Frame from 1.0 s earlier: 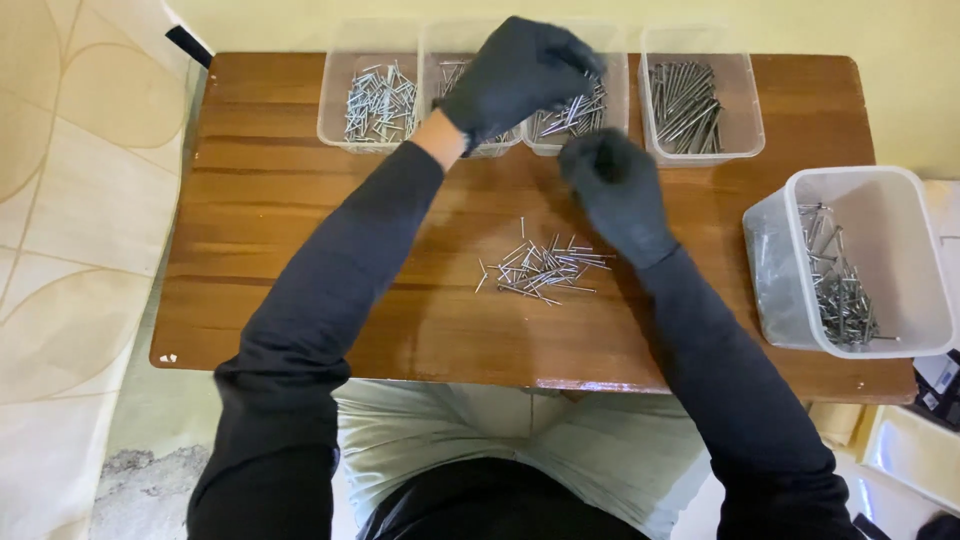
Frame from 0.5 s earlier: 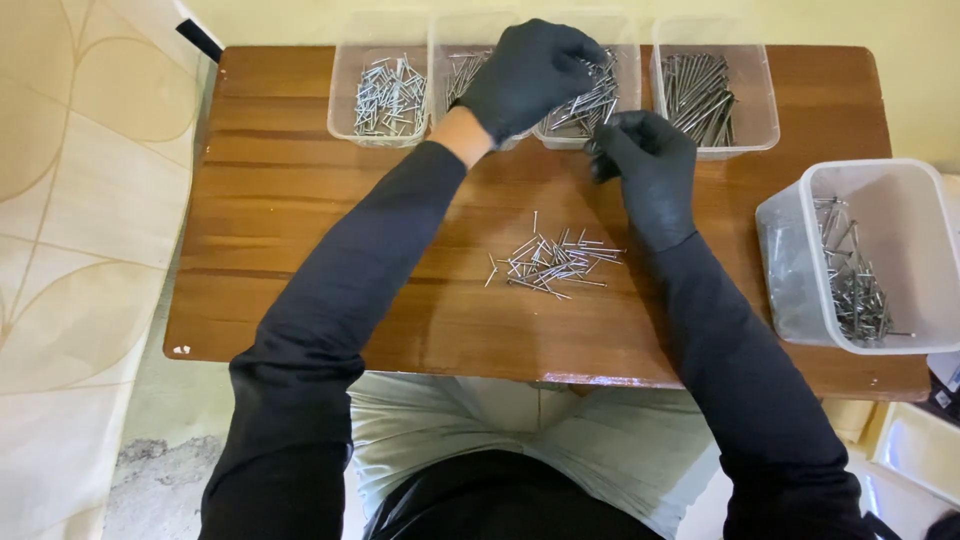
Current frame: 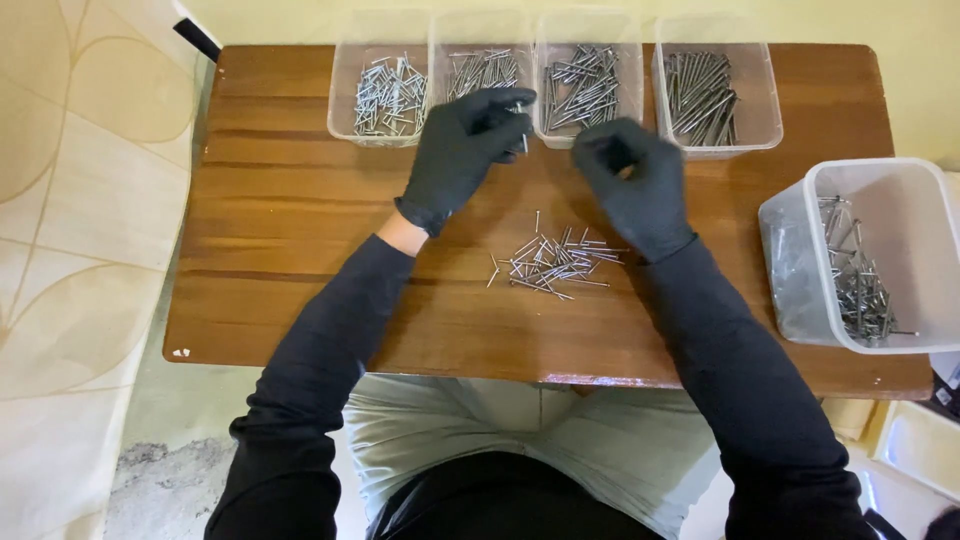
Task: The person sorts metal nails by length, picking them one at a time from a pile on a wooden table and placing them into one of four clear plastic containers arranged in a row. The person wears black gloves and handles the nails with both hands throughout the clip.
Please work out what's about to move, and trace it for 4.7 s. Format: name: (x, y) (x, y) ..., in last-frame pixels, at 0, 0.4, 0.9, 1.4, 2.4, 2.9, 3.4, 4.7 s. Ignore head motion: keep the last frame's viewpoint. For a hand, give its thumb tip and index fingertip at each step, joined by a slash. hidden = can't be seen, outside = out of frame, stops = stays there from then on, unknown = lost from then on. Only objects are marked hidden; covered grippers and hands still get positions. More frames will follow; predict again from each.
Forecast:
long steel nail: (523, 132) (529, 140) (526, 164) (549, 174) hidden hidden hidden hidden
short silver nail: (537, 220) (537, 220) (549, 182) (561, 143) hidden hidden (581, 140) hidden
left hand: (527, 127)/(535, 94) (534, 132)/(545, 101) (532, 160)/(532, 135) (551, 173)/(546, 136) (707, 95)/(714, 90) (725, 68)/(728, 66) (570, 166)/(582, 117) (384, 92)/(390, 82)
right hand: (583, 155)/(585, 144) (553, 209)/(553, 200) (531, 222)/(553, 218) (576, 157)/(579, 139) (556, 189)/(550, 180) (564, 177)/(556, 165) (590, 151)/(597, 133) (554, 183)/(552, 170)

